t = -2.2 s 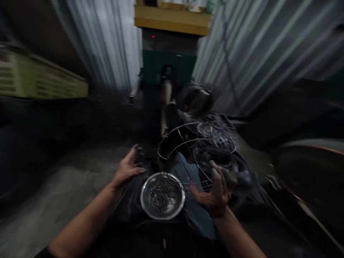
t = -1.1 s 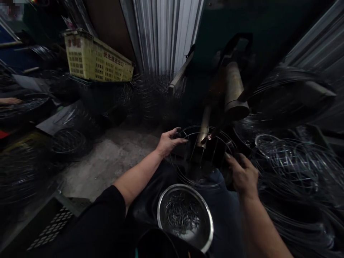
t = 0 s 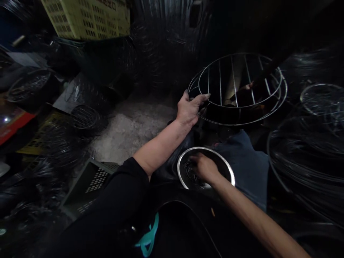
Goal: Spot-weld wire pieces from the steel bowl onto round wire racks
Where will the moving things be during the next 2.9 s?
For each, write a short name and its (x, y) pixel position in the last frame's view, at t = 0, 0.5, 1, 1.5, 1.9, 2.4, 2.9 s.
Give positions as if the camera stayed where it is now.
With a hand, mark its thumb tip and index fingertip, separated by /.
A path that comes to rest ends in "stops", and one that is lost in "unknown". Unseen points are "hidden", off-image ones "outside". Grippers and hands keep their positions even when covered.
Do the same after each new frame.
round wire rack: (238, 87) (235, 87) (233, 89) (232, 88) (231, 82) (231, 78) (234, 75)
left hand: (211, 91)/(195, 86) (206, 93)/(196, 88) (206, 94)/(194, 88) (208, 93)/(194, 90) (207, 85)/(192, 83) (206, 80)/(195, 75) (204, 77)/(198, 71)
right hand: (196, 165)/(189, 162) (201, 166)/(197, 161) (216, 157)/(214, 156) (254, 140)/(252, 138) (246, 105)/(243, 104) (241, 103)/(244, 104) (240, 101)/(244, 102)

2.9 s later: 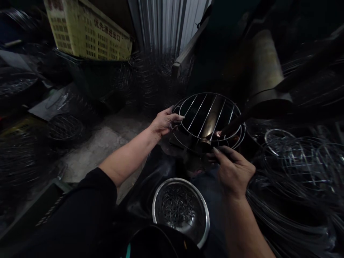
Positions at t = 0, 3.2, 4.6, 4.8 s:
round wire rack: (209, 123) hidden (209, 131) (210, 130)
right hand: (213, 147)/(217, 147) (234, 231)/(228, 231) (229, 198)/(232, 191) (222, 160)/(224, 157)

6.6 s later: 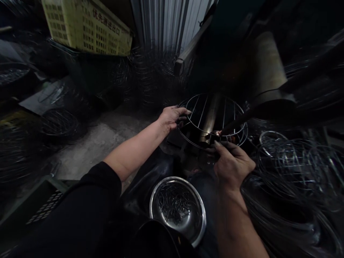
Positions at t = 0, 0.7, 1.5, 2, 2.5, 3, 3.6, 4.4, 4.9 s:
round wire rack: (212, 120) (211, 123) (207, 125) (212, 124) (214, 122) (215, 121) (217, 121) (218, 123) (207, 125)
left hand: (190, 112)/(183, 111) (191, 108)/(184, 105) (187, 117)/(180, 114) (193, 118)/(183, 115) (196, 116)/(187, 111) (196, 117)/(187, 110) (195, 113)/(187, 111) (198, 108)/(190, 104) (189, 120)/(181, 114)
right hand: (215, 141)/(220, 143) (220, 141)/(222, 142) (198, 145)/(200, 148) (208, 146)/(209, 147) (212, 145)/(213, 146) (211, 146)/(214, 147) (213, 140)/(217, 142) (180, 188)/(177, 186) (184, 197)/(177, 192)

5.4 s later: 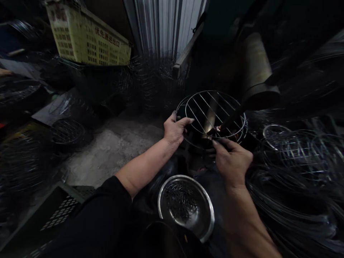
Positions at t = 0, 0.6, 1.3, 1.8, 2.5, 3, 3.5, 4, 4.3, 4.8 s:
round wire rack: (212, 120) (217, 117) (219, 118) (221, 118) (206, 123) (209, 125) (207, 122) (209, 119) (210, 118) (212, 120)
left hand: (195, 118)/(184, 111) (198, 114)/(188, 110) (197, 112)/(189, 110) (198, 110)/(191, 109) (186, 119)/(180, 115) (195, 124)/(182, 115) (193, 126)/(179, 114) (194, 119)/(184, 113) (197, 120)/(184, 109) (195, 120)/(186, 112)
right hand: (212, 139)/(213, 138) (215, 139)/(216, 141) (217, 137)/(216, 137) (218, 139)/(219, 138) (181, 192)/(174, 189) (212, 160)/(211, 157) (207, 146)/(208, 144) (212, 134)/(212, 135) (213, 138)/(214, 140) (213, 138)/(214, 139)

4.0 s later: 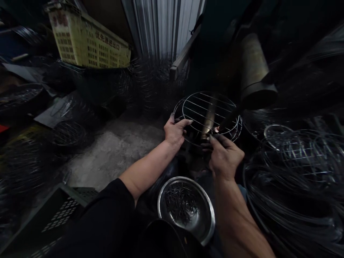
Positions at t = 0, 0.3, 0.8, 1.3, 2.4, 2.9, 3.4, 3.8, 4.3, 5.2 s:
round wire rack: (207, 120) (209, 119) (211, 121) (212, 119) (218, 122) (215, 122) (212, 122) (211, 120) (212, 118) (212, 116)
left hand: (192, 121)/(182, 114) (195, 121)/(183, 111) (193, 121)/(185, 114) (194, 120)/(182, 110) (197, 115)/(190, 112) unknown
right hand: (210, 136)/(211, 136) (211, 139)/(213, 141) (211, 139)/(213, 140) (214, 138)/(215, 140) (213, 141)/(214, 141) (184, 190)/(183, 190) (190, 178)/(187, 175) (215, 141)/(214, 138) (214, 140)/(218, 141) (216, 137)/(217, 137)

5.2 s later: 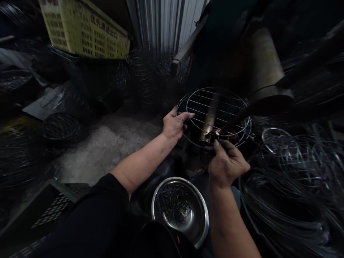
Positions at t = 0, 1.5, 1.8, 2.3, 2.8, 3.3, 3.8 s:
round wire rack: (214, 118) (216, 122) (213, 124) (207, 128) (209, 120) (211, 120) (214, 119)
left hand: (195, 113)/(186, 111) (194, 102)/(191, 102) unknown
right hand: (217, 140)/(217, 140) (189, 179)/(187, 175) (174, 195)/(169, 194) (207, 171)/(204, 165) (212, 142)/(215, 143) (212, 145)/(213, 145) (215, 140)/(216, 140)

